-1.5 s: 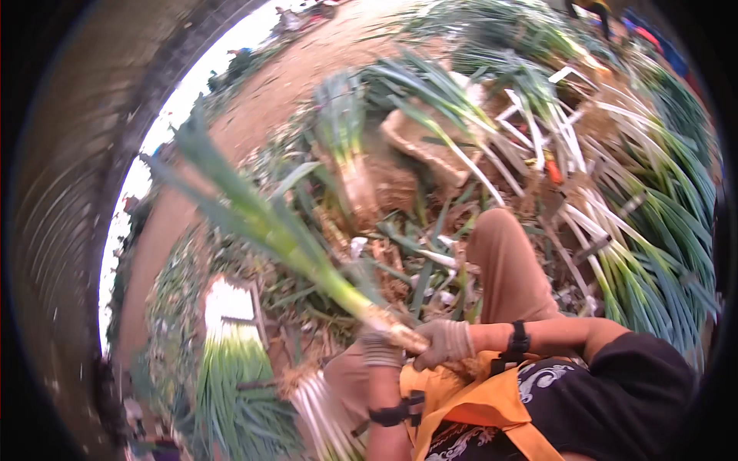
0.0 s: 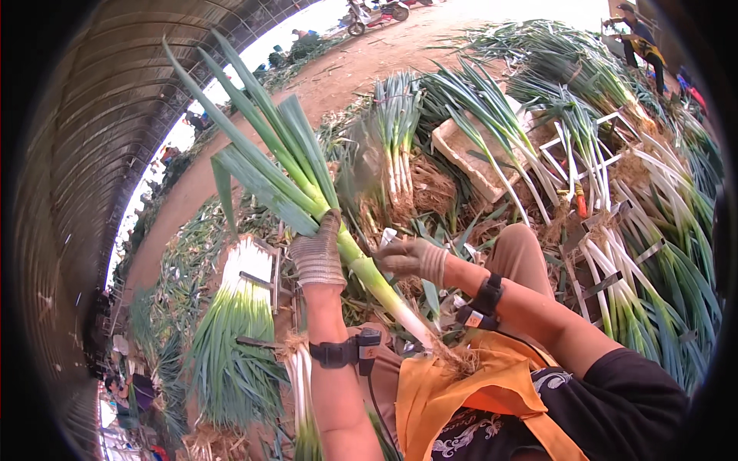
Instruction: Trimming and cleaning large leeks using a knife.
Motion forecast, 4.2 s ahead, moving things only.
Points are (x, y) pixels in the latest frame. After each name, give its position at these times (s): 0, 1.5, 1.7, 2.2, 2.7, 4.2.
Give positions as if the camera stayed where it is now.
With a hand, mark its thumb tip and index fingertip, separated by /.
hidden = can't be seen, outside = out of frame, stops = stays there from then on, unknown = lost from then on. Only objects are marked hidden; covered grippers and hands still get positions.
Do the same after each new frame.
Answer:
large leek with green leaves: (329, 225) (326, 235) (309, 249) (333, 245) (320, 253) (300, 281)
strip of leek outer skin: hidden (392, 289) (448, 281) hidden hidden hidden
left hand: (334, 209)/(325, 209) (321, 223)/(312, 220) (305, 239)/(301, 236) (352, 285)/(359, 271) (352, 302)/(359, 293) (338, 292)/(339, 279)
right hand: (390, 268)/(386, 261) (380, 275)/(370, 267) (458, 245)/(451, 237) (417, 317)/(400, 295) (409, 342)/(406, 339) (454, 317)/(447, 310)

